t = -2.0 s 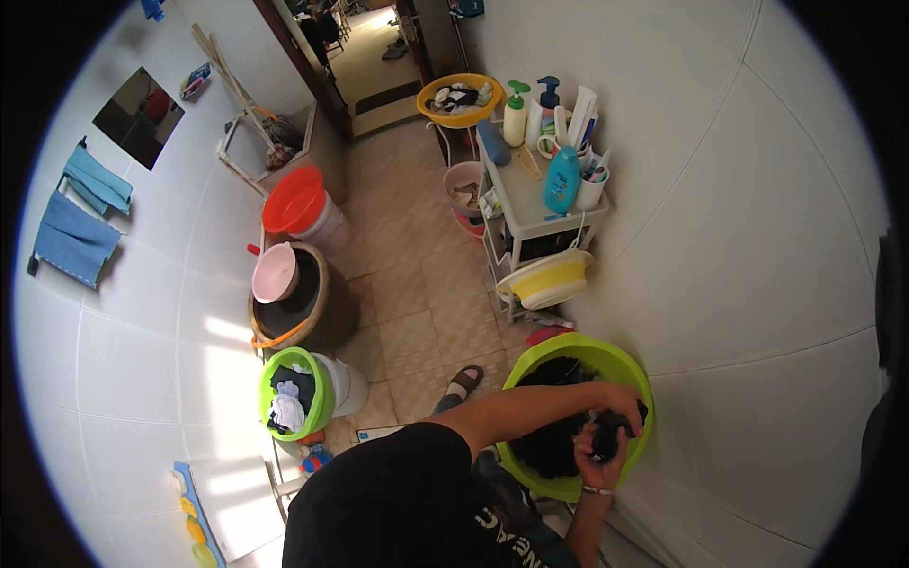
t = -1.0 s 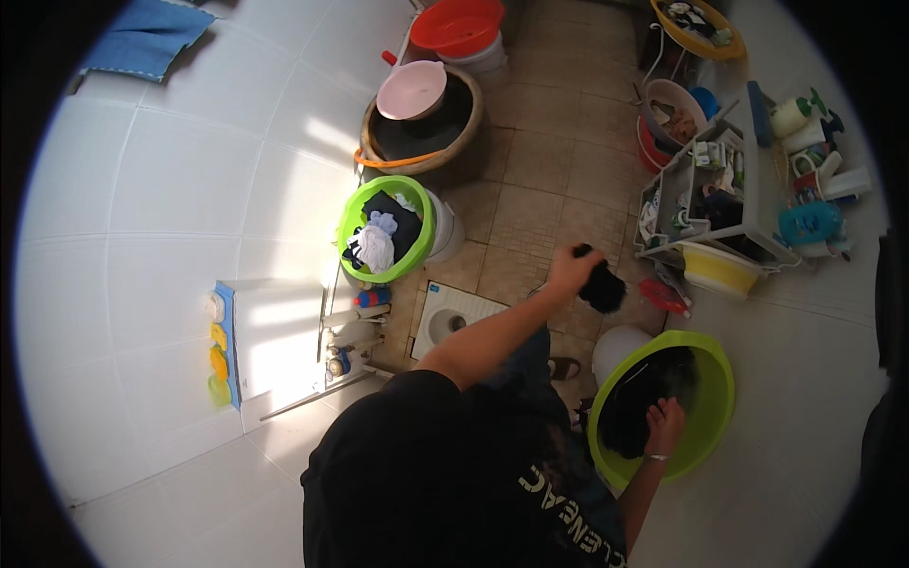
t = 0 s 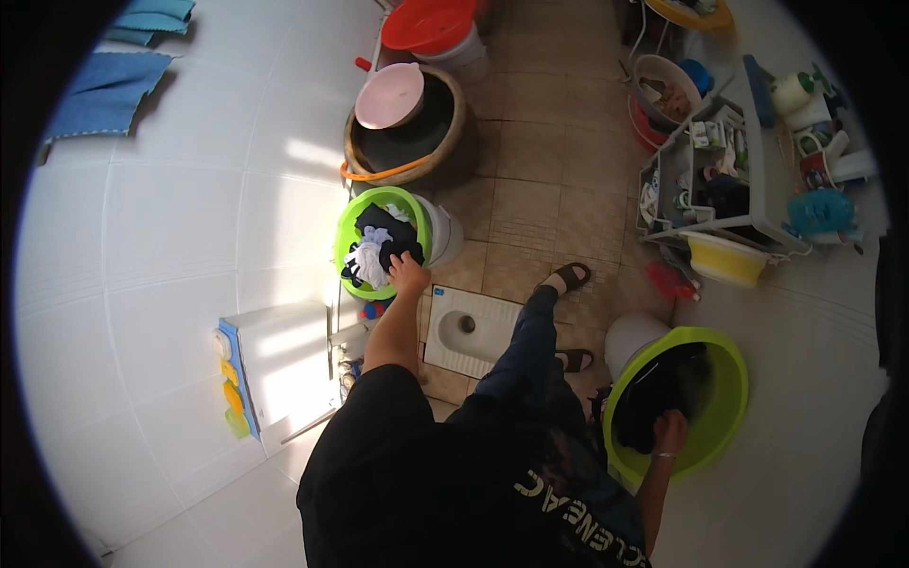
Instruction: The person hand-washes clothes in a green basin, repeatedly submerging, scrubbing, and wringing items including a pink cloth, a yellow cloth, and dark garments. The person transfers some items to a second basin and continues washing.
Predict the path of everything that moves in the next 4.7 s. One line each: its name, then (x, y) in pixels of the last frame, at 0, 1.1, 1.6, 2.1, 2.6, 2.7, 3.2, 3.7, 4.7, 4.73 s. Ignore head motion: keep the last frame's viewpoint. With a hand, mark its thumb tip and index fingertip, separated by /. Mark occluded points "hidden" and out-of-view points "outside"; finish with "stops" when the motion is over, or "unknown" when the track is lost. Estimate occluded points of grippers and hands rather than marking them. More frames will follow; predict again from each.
black garment with white stripe: (650, 405) (650, 405) (650, 405) (650, 405) (650, 405) (650, 405) (650, 405) (650, 405) (664, 379) (667, 386)
left hand: (424, 270)/(406, 250) (371, 287)/(368, 282) (373, 279)/(352, 268) (396, 258)/(385, 252) (391, 261)/(399, 250) (398, 257)/(403, 245) (394, 243)/(383, 248) (341, 233)/(354, 240) (481, 240)/(484, 239) (502, 248)/(505, 246)
right hand: (672, 412)/(675, 409) (674, 421)/(674, 421) (671, 425)/(675, 424) (674, 422)/(679, 420) (672, 425)/(677, 423) (672, 426)/(676, 425) (670, 426)/(671, 426) (675, 429)/(678, 429) (645, 387)/(665, 388) (646, 388)/(667, 391)

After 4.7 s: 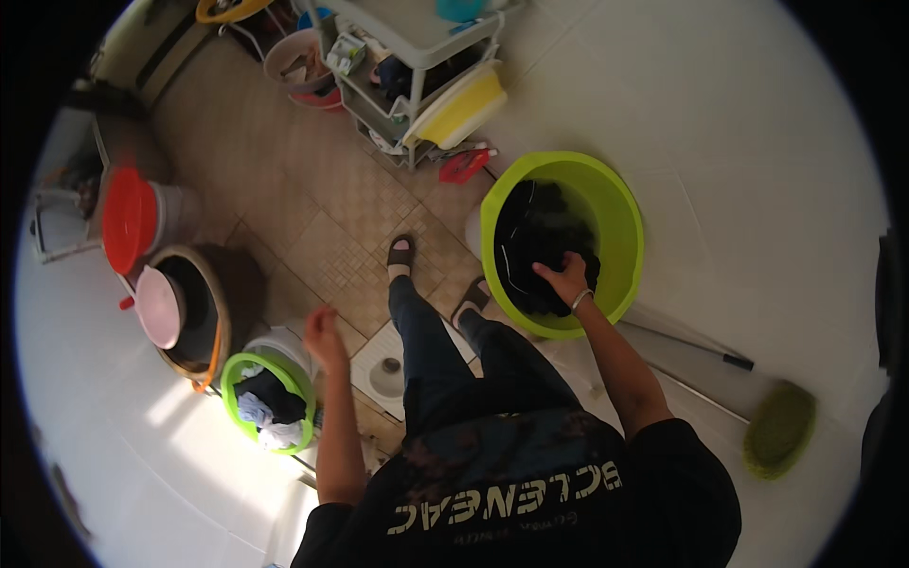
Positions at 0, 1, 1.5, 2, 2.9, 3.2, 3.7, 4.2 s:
black garment with white stripe: (541, 256) (661, 294) (629, 304) (644, 307) (726, 301) (610, 262) (550, 249) (549, 250)
left hand: (321, 318)/(322, 313) (498, 251)/(505, 244) (610, 248)/(620, 252) (557, 250)/(587, 212) (694, 196)/(700, 192) (557, 209)/(570, 194) (537, 245)/(557, 221) (544, 237)/(558, 212)
right hand: (540, 265)/(558, 246) (712, 302)/(722, 295) (589, 279)/(615, 253) (663, 252)/(666, 249) (716, 242)/(714, 237) (620, 229)/(630, 223) (566, 236)/(578, 233) (566, 234)/(581, 226)

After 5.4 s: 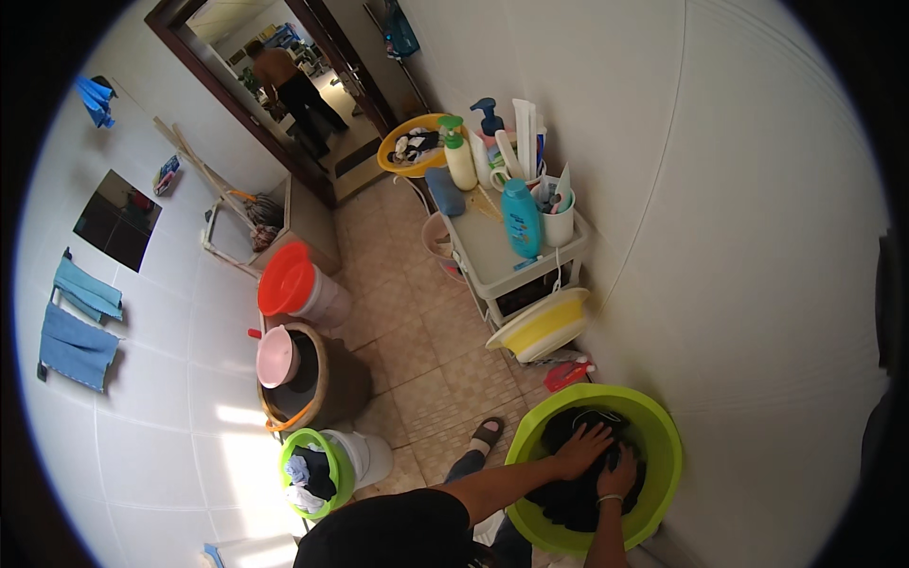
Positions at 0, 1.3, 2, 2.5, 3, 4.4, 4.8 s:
black garment with white stripe: (585, 466) (600, 457) (615, 458) (614, 452) (625, 468) (596, 474) (596, 458)
left hand: (585, 461)/(612, 438) (586, 466)/(591, 408) (615, 451)/(632, 439) (596, 427)/(591, 415) (623, 410)/(642, 407) (621, 427)/(617, 433) (565, 395)/(617, 407)
right hand: (609, 459)/(625, 445) (623, 449)/(644, 433) (660, 478)/(618, 466) (650, 462)/(623, 443) (649, 500)/(605, 471) (612, 483)/(593, 479) (624, 489)/(599, 483)

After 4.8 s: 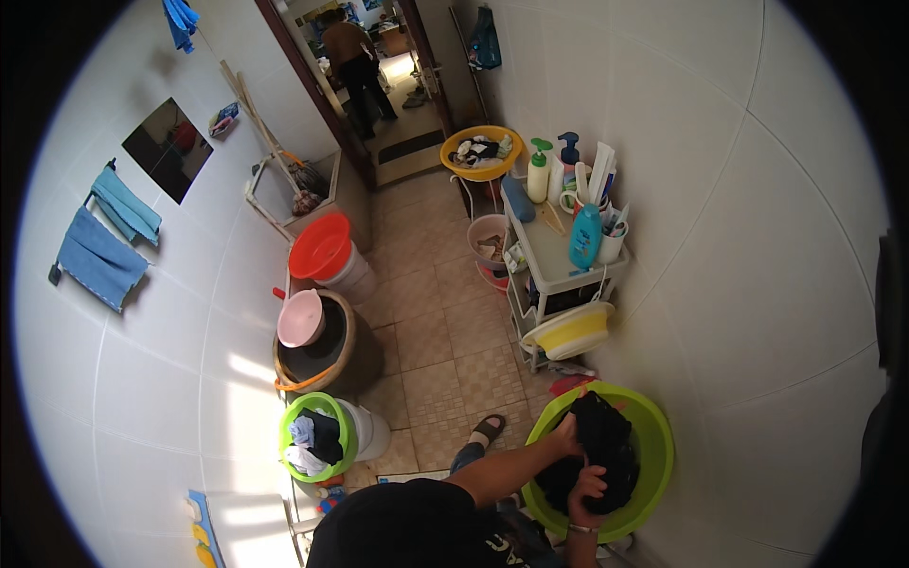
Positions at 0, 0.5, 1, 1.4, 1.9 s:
black garment with white stripe: (604, 447) (609, 457) (607, 461) (595, 458) (433, 395)
left hand: (586, 389)/(626, 406) (639, 419)/(641, 421) (617, 445)/(612, 431) (608, 415)/(601, 410) (404, 381)/(407, 384)
right hand: (622, 480)/(604, 469) (624, 472)/(613, 456) (570, 471)/(596, 455) (616, 460)/(591, 457) (594, 432)/(583, 440)

